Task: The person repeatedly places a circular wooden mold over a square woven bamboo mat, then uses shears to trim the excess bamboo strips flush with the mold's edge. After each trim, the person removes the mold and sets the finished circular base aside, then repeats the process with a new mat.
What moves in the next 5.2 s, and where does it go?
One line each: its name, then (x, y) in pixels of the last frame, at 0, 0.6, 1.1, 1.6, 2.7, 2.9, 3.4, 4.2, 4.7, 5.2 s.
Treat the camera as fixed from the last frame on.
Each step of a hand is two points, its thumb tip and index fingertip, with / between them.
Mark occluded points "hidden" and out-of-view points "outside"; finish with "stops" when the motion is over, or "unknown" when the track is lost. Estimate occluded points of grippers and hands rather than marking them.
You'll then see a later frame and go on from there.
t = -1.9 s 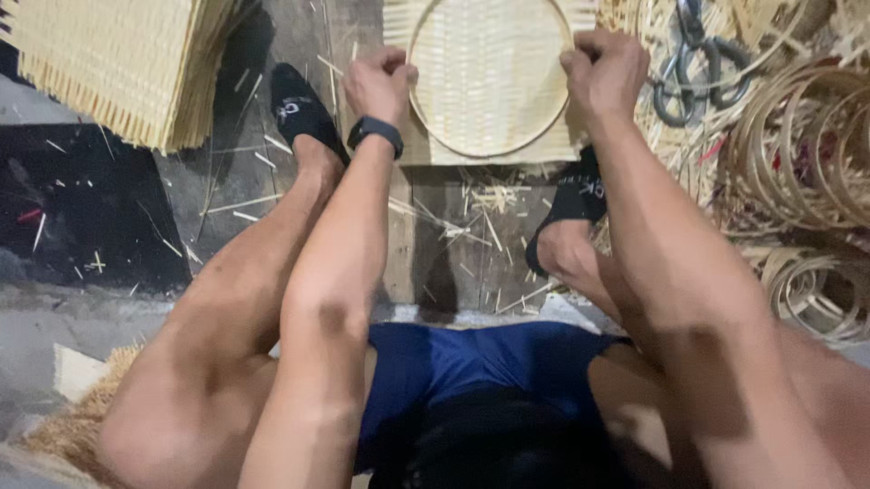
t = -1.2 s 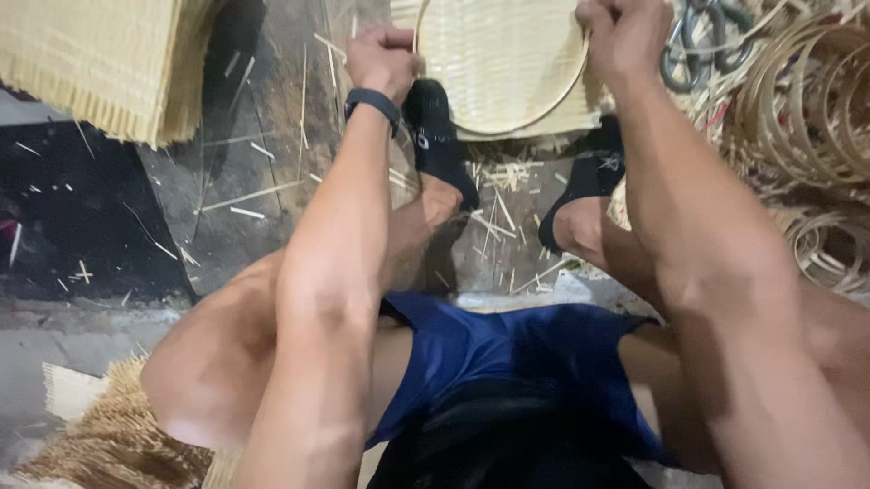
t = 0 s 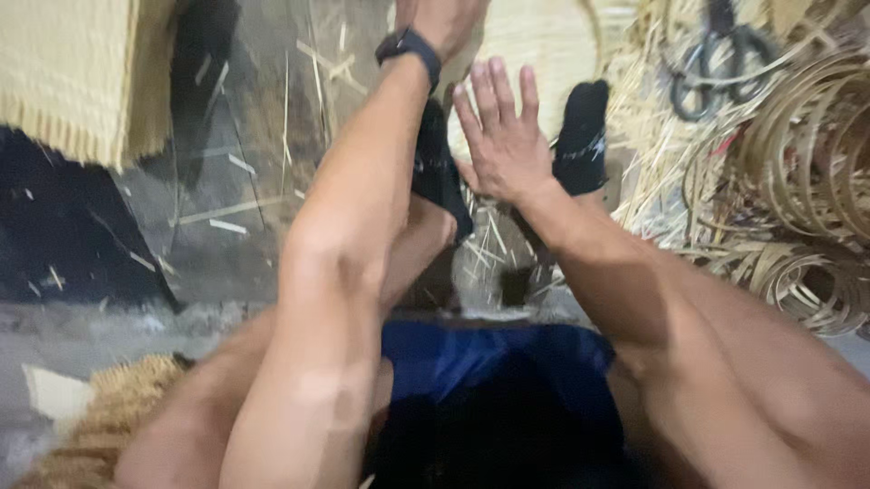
round wooden mold with handle: hidden hidden (538, 32) (513, 68) (513, 68) (509, 57) (520, 45) (525, 48) (524, 58) (532, 60)
metal shears: (720, 48) (720, 48) (720, 48) (720, 48) (720, 48) (713, 17) (698, 24) (605, 45) (614, 32) (626, 40)
woven bamboo mat: (533, 68) (502, 72) (543, 76) (532, 111) (532, 111) (551, 101) (564, 102) (592, 101) (586, 111) (541, 156)
bamboo hoop: (530, 68) (506, 70) (508, 70) (510, 69) (510, 69) (506, 63) (515, 53) (524, 55) (524, 62) (532, 64)
left hand: outside/(478, 0) outside (493, 83)/(503, 71) unknown
right hand: (456, 160)/(460, 83) outside/(536, 4) outside outside (749, 48)/(767, 18) (674, 58)/(668, 57) (694, 82)/(713, 65) (627, 88)/(659, 54) (627, 62)/(658, 40) (633, 60)/(657, 44)

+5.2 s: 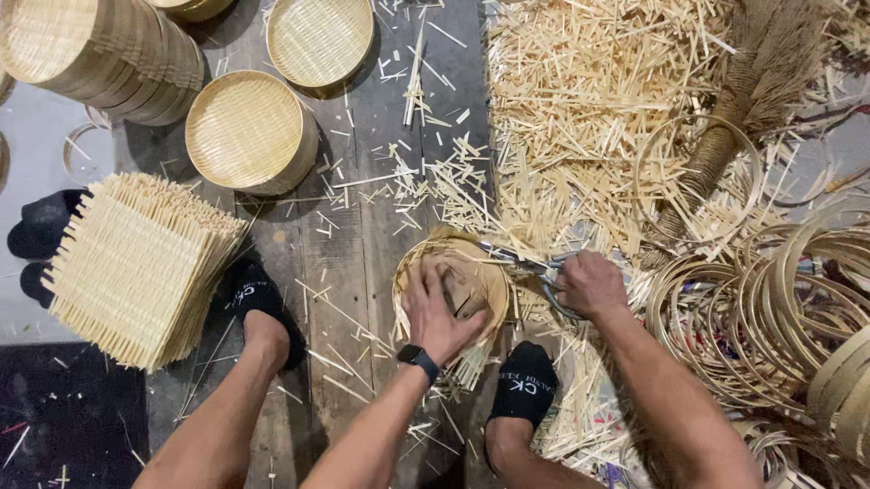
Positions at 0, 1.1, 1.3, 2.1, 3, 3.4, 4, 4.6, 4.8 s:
round wooden mold with handle: (451, 288) (460, 292) (463, 297) (456, 299) (451, 301) (447, 302) (457, 300) (450, 307) (450, 308)
metal shears: (536, 266) (524, 263) (510, 256) (519, 268) (524, 267) (522, 266) (513, 259) (527, 259) (583, 234)
woven bamboo mat: (470, 356) (422, 265) (430, 262) (439, 259) (415, 256) (441, 245) (490, 259) (483, 280) (486, 299)
bamboo hoop: (451, 291) (457, 294) (461, 300) (454, 301) (450, 302) (445, 303) (455, 301) (448, 308) (449, 309)
left hand: (483, 312)/(424, 252) (476, 328)/(449, 261) (470, 337)/(465, 265) (490, 317)/(457, 262) (473, 350)/(479, 292) (468, 342)/(476, 291) (481, 341)/(467, 274) (449, 354)/(477, 297) (461, 312)/(450, 262)
right hand: (544, 279)/(561, 267) (544, 280)/(561, 268) (542, 273)/(553, 255) (552, 279)/(560, 273) (547, 277)/(560, 274) (544, 270)/(558, 269) (535, 274)/(558, 258) (543, 277)/(566, 275) (571, 259)/(614, 257)

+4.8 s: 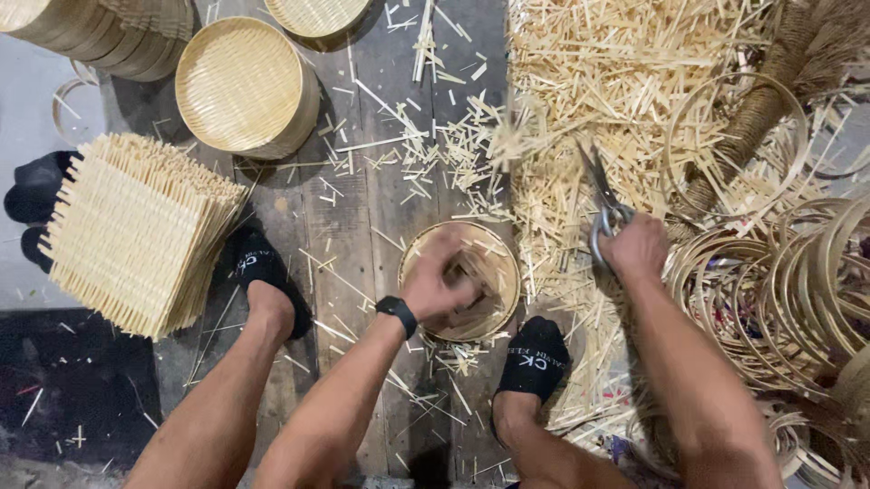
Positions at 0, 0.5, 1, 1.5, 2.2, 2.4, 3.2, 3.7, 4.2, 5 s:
round wooden mold with handle: (462, 280) (475, 292) (475, 292) (472, 283) (459, 263) (478, 262) (551, 295) (554, 297) (554, 299) (455, 239)
woven bamboo mat: (500, 272) (510, 266) (496, 250) (505, 254) (459, 213) (449, 220) (409, 249) (286, 94) (224, 63) (225, 68)
bamboo hoop: (461, 281) (480, 290) (474, 288) (474, 285) (455, 260) (446, 258) (411, 251) (287, 94) (224, 63) (225, 68)
woven bamboo mat: (128, 234) (128, 234) (128, 234) (128, 234) (128, 234) (128, 234) (128, 234) (128, 234) (128, 234) (116, 216)
left hand: (474, 284)/(463, 232) (480, 230)/(472, 227) (415, 230)/(413, 230) (418, 265)/(415, 262) (422, 303)/(422, 305) (444, 296)/(432, 261) (479, 285)/(455, 249) (309, 184)/(315, 163) (267, 140)/(272, 113) (204, 228)/(151, 205)
right hand: (590, 229)/(636, 228) (515, 265)/(522, 269) (520, 285)/(531, 281) (528, 286)/(528, 288) (501, 291)/(523, 271) (477, 297)/(513, 247) (594, 310)/(567, 284) (594, 305)/(573, 283) (594, 305)/(572, 281) (514, 286)/(508, 290)

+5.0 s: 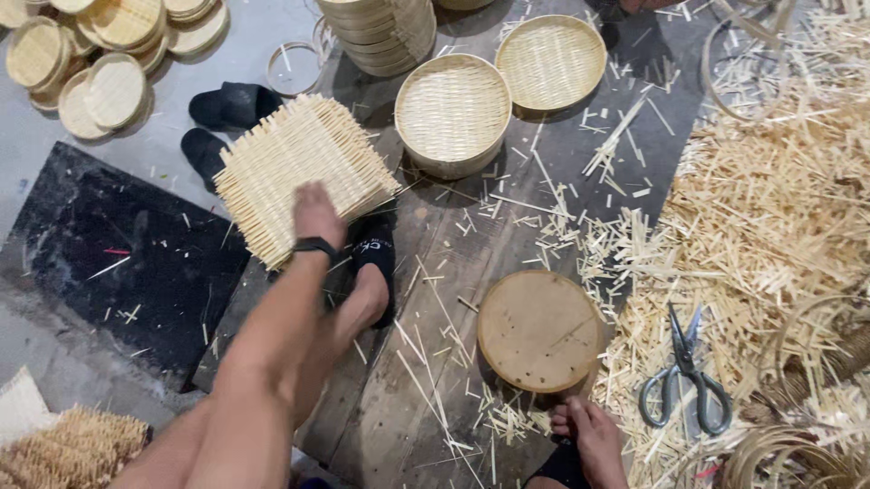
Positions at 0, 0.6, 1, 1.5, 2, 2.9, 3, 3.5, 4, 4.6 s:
woven bamboo mat: (302, 177) (295, 157) (540, 337) (531, 346) (540, 348) stops
bamboo hoop: (829, 346) (829, 346) (838, 356) (849, 369) (860, 383) outside outside (586, 438) (575, 445) (557, 344)
left hand: (345, 215)/(319, 178) (271, 171)/(265, 171) (508, 394)/(536, 388) (464, 323)/(456, 314) (468, 308)/(441, 269) (585, 352)/(553, 425) (564, 344)/(533, 412) (510, 313)/(526, 335) (515, 306)/(489, 337) (492, 291)/(486, 301)
right hand: (576, 399)/(565, 399) (584, 395)/(571, 394) (614, 364)/(598, 354) (576, 376)/(583, 371) (780, 403)/(786, 399) (571, 452)/(598, 469) (548, 436)/(578, 452) (779, 448)/(710, 413) (685, 425)/(658, 396) (633, 363)/(640, 345)

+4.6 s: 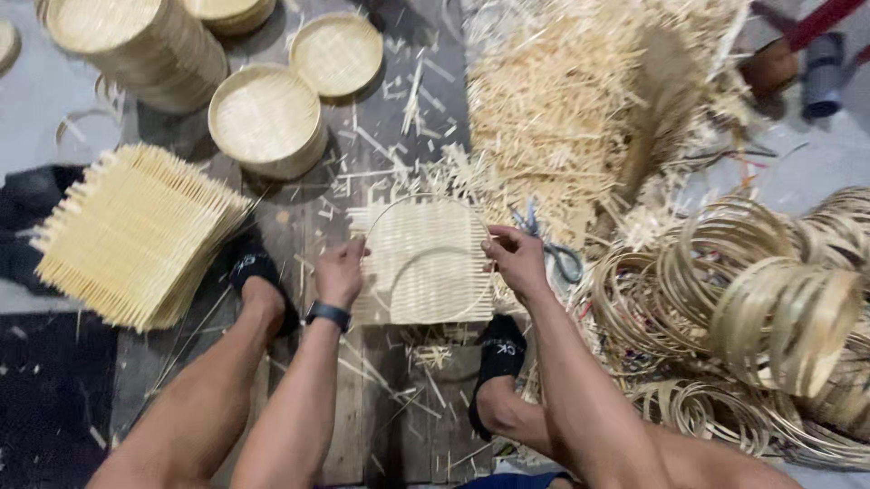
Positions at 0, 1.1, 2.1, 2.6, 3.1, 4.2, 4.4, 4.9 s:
round wooden mold with handle: hidden hidden hidden hidden hidden (402, 257) (409, 254) (432, 278)
metal shears: (544, 246) (544, 246) (544, 246) (544, 246) (544, 246) (534, 255) (536, 268) (486, 272)
woven bamboo mat: (423, 261) (423, 261) (423, 261) (433, 251) (425, 270) (444, 270) (457, 261) (475, 302)
bamboo hoop: (427, 255) (420, 265) (419, 267) (428, 257) (424, 267) (404, 256) (408, 250) (432, 274)
left hand: (361, 240)/(363, 254) (359, 247)/(349, 259) (367, 247)/(360, 238) (412, 211)/(415, 210) (412, 209)/(408, 222) (436, 253)/(372, 232) (439, 259)/(394, 227) (451, 301)/(429, 244)
right hand: (486, 245)/(487, 232) (466, 252)/(473, 248) (449, 257)/(464, 229) (400, 314)/(400, 269) (425, 212)/(434, 229) (531, 290)/(555, 269) (525, 295)/(532, 285) (504, 285)/(520, 270)

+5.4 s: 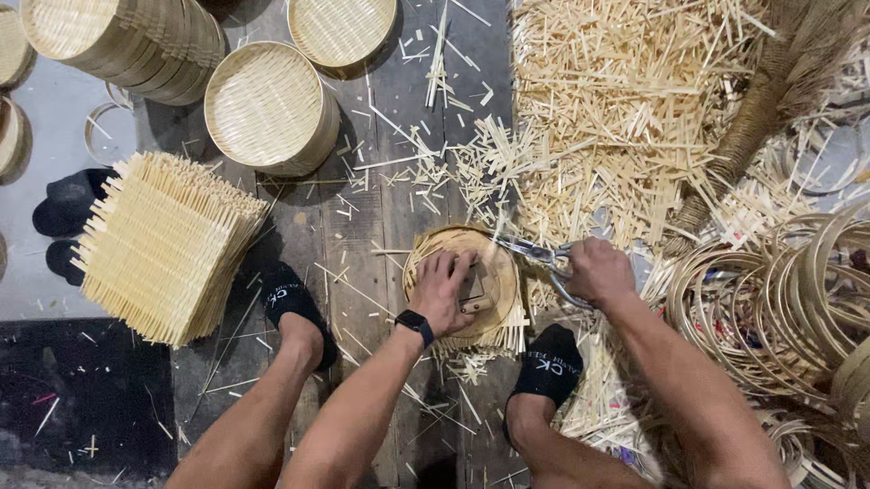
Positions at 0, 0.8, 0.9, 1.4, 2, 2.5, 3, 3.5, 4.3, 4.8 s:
metal shears: (546, 257) (544, 256) (532, 254) (521, 251) (585, 265) (536, 260) (531, 260) (533, 257) (536, 256) (542, 258)
woven bamboo mat: (503, 330) (448, 251) (459, 244) (495, 255) (507, 284) (508, 308) (442, 251) (443, 244) (453, 232) (488, 246)
left hand: (474, 315)/(471, 250) (474, 312)/(460, 249) (472, 313)/(476, 249) (465, 319)/(494, 261) (488, 275)/(435, 212) (491, 271)/(433, 212) (492, 326)/(484, 276) (487, 322)/(466, 257) (477, 325)/(490, 270) (503, 294)/(461, 248)
right hand: (559, 268)/(573, 255) (552, 272)/(575, 259) (551, 272)/(576, 251) (550, 265)/(570, 253) (580, 285)/(608, 278) (549, 285)/(581, 264) (557, 278)/(580, 262) (556, 274)/(581, 264) (555, 265)/(575, 258) (561, 270)/(579, 255)

